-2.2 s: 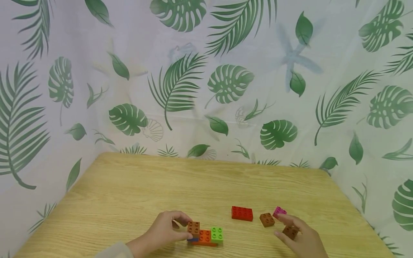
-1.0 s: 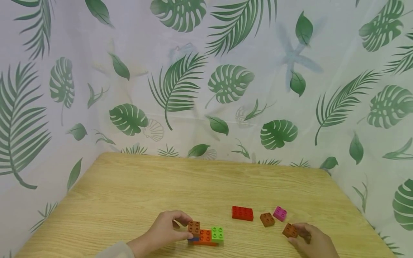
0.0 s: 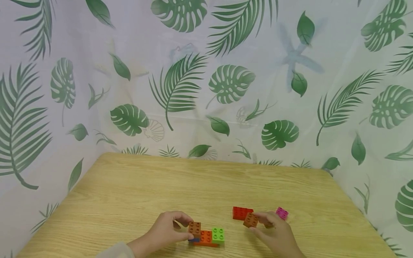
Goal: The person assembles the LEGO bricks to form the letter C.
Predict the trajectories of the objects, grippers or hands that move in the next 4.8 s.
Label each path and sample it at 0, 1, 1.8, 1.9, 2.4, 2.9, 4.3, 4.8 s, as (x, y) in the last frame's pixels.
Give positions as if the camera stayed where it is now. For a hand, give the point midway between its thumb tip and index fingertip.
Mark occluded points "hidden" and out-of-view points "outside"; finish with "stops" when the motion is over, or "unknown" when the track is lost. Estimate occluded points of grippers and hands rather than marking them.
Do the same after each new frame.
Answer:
small brown square brick: (251, 221) (203, 217) (195, 225) stops
right hand: (253, 213) (209, 210) (202, 217) (202, 217) (203, 220) (203, 219) (230, 213) (259, 210)

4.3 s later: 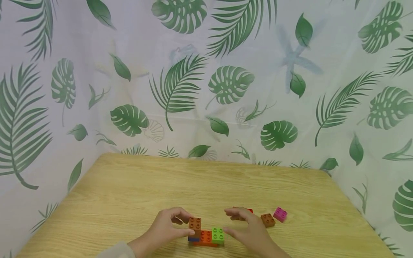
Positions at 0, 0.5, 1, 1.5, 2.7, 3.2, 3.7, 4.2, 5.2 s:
small brown square brick: (268, 220) (268, 220) (268, 220) (268, 220) (253, 214) (223, 212) (203, 215) (196, 219) (196, 220)
right hand: (229, 211) (257, 209) (268, 209) (269, 212) (253, 206) (228, 205) (209, 207) (202, 210) (203, 214)

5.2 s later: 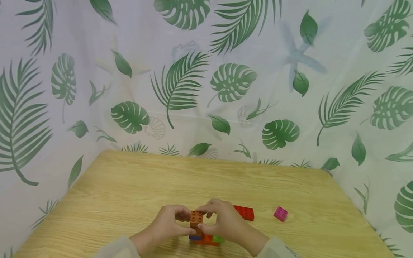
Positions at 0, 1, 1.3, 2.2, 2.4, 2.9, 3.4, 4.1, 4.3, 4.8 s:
long red brick: (245, 213) (245, 213) (245, 213) (245, 213) (245, 213) (245, 213) (242, 213) (240, 208) (235, 206) (218, 211)
right hand: (204, 212) (205, 213) (205, 214) (219, 208) (229, 205) (242, 203) (242, 205) (239, 201) (235, 198) (219, 203)

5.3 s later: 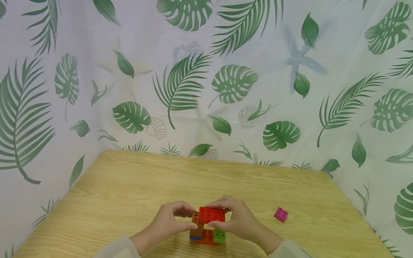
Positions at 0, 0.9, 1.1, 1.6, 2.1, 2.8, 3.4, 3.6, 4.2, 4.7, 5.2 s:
small pink square brick: (281, 214) (281, 214) (281, 214) (281, 214) (281, 214) (281, 214) (281, 214) (281, 214) (281, 214) (281, 214) (259, 211)
right hand: (213, 207) (213, 210) (214, 211) (213, 211) (213, 210) (235, 207) (267, 199) (271, 198) (279, 204) (279, 207) (258, 204)

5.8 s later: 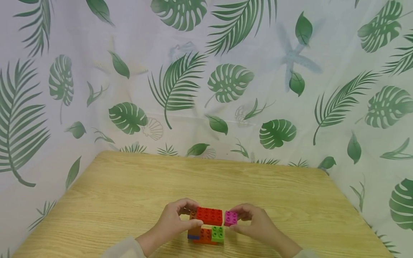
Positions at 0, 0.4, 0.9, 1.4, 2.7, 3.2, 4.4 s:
small brown square brick: (195, 229) (195, 229) (195, 229) (195, 229) (195, 229) (196, 228) (198, 219)
long red brick: (209, 216) (209, 216) (209, 216) (209, 216) (209, 216) (209, 216) (211, 203)
small pink square brick: (231, 219) (226, 224) (223, 223) (223, 222) (224, 221) (224, 221) (222, 212)
right hand: (234, 212) (228, 216) (226, 216) (226, 215) (226, 212) (226, 212) (228, 204)

